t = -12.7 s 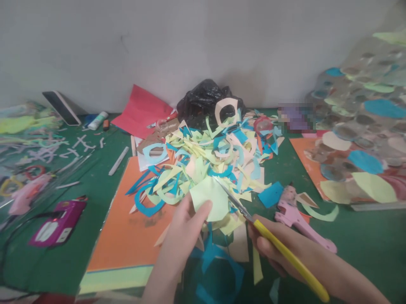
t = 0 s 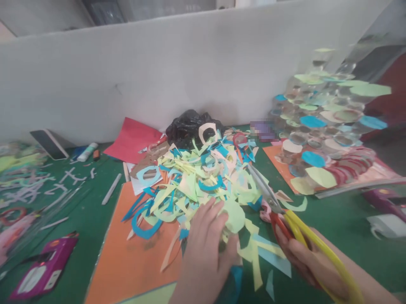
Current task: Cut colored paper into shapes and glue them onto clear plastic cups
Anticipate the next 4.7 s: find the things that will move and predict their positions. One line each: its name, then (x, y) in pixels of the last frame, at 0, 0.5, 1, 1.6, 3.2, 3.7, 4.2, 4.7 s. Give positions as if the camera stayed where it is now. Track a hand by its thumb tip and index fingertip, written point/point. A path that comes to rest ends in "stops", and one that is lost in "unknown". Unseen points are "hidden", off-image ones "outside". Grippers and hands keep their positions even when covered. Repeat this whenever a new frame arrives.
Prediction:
scissors with yellow and red handles: (272, 219) (270, 204) (261, 184) (258, 184) (239, 165) stops
left hand: (230, 236)/(231, 220) (220, 204)/(220, 187) (231, 175)/(222, 160) (234, 167)/(230, 167) (182, 182)/(183, 174) (206, 236)/(208, 223) (196, 248)/(198, 241) (190, 245)/(195, 236)

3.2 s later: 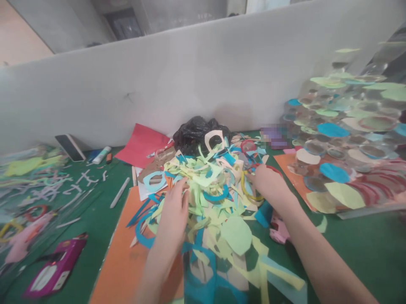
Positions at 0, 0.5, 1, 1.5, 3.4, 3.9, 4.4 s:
left hand: (186, 191)/(187, 182) (208, 252)/(211, 238) (198, 263)/(201, 256) (192, 260)/(197, 249) unknown
right hand: (250, 175)/(259, 174) (251, 189)/(247, 194) (245, 220)/(244, 228) (263, 254)/(280, 274) unknown

